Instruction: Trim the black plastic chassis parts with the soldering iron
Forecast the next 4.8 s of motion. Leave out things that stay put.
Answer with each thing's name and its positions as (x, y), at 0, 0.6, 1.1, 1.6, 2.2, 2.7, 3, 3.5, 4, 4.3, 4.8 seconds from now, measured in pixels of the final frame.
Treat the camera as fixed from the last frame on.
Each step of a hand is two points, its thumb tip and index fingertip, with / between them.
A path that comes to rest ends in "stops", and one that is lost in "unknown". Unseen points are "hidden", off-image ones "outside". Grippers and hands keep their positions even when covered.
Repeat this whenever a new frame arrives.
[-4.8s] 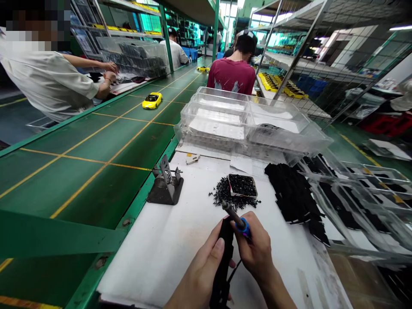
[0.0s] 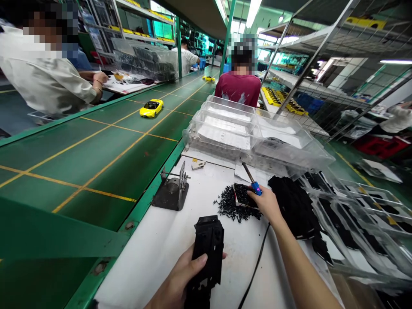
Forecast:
blue-handled soldering iron: (254, 185) (282, 193) (280, 214) (268, 213) (288, 216) (263, 221) (266, 221) (268, 227) (267, 225) stops
black plastic chassis plate: (207, 257) (216, 256) (238, 249) (242, 247) (240, 256) (244, 271) (244, 276) (245, 284) stops
left hand: (202, 250)/(217, 244) (229, 234)/(221, 222) (238, 220)/(248, 213) (240, 225)/(245, 215) (248, 235)/(243, 227) (250, 246)/(249, 232) (250, 253)/(246, 237) (243, 246)/(248, 246) (249, 249)/(252, 242) (249, 247)/(251, 242) (247, 245)/(249, 248)
right hand: (248, 190)/(249, 190) (267, 192)/(265, 197) (265, 212)/(260, 211) (255, 217)/(253, 217) (268, 226)/(267, 233) (250, 228)/(247, 234) (249, 232)/(252, 228) (248, 237)/(258, 248) (249, 237)/(262, 246) stops

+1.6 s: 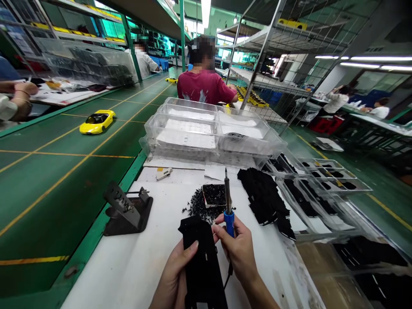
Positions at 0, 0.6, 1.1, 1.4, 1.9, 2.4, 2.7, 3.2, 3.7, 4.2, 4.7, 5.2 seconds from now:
blue-handled soldering iron: (229, 215) (242, 216) (220, 227) (222, 226) (223, 233) (224, 231) (225, 230) (221, 230) (214, 230) (219, 219) (252, 234) (243, 243)
black plastic chassis plate: (202, 262) (201, 273) (202, 291) (200, 299) (201, 308) outside (204, 307) (201, 307) (198, 307) (184, 292) (153, 289) (168, 290)
left hand: (198, 238)/(207, 223) (207, 246)/(206, 236) (206, 260)/(209, 242) (204, 270)/(206, 249) (198, 264)/(208, 258) (204, 265)/(212, 253) (205, 263)/(212, 253) (204, 259)/(211, 259) (200, 257)/(209, 255) (208, 300)/(205, 243) (147, 256)/(185, 245) (154, 265)/(194, 256)
right hand: (216, 223)/(217, 222) (221, 233)/(225, 239) (205, 240)/(207, 245) (203, 245)/(212, 237) (202, 251)/(217, 259) (204, 251)/(221, 255) (206, 250)/(220, 253) (205, 251)/(220, 253) (202, 250)/(215, 252) (203, 240)/(213, 247) (249, 245)/(251, 248) (246, 253)/(250, 256)

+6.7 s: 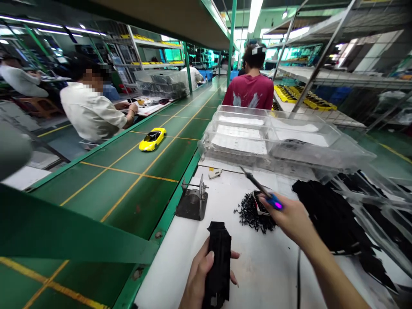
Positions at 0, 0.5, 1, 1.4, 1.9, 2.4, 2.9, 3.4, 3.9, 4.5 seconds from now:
blue-handled soldering iron: (270, 198) (213, 171) (241, 173) (275, 187) (257, 185) (304, 254) (314, 249) (311, 244) stops
black plastic chassis plate: (218, 262) (219, 265) (220, 269) (221, 272) (222, 262) (260, 261) (273, 275) (282, 284) (290, 284) (286, 286)
small white metal cutter: (215, 174) (223, 179) (233, 184) (250, 195) (246, 196) (275, 250) (293, 250) (286, 246) (291, 245) (287, 248)
right hand: (261, 201)/(261, 203) (212, 176)/(214, 172) (234, 181)/(236, 182) (264, 193)/(264, 195) (250, 191)/(254, 194) (287, 249)/(278, 243) (292, 247)/(289, 239) (293, 244)/(292, 239) (296, 244)/(301, 256) (293, 246)/(296, 258)

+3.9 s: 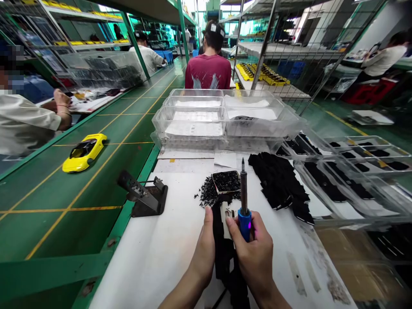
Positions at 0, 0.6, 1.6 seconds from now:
blue-handled soldering iron: (245, 215) (243, 215) (230, 225)
black plastic chassis plate: (225, 253) (222, 257) (209, 267)
small white metal cutter: (227, 220) (224, 225) (199, 246)
left hand: (211, 206)/(232, 210) (206, 209)/(234, 214) (202, 224)/(210, 229)
right hand: (230, 218)/(236, 226) (226, 221)/(232, 229) (216, 233)/(218, 240)

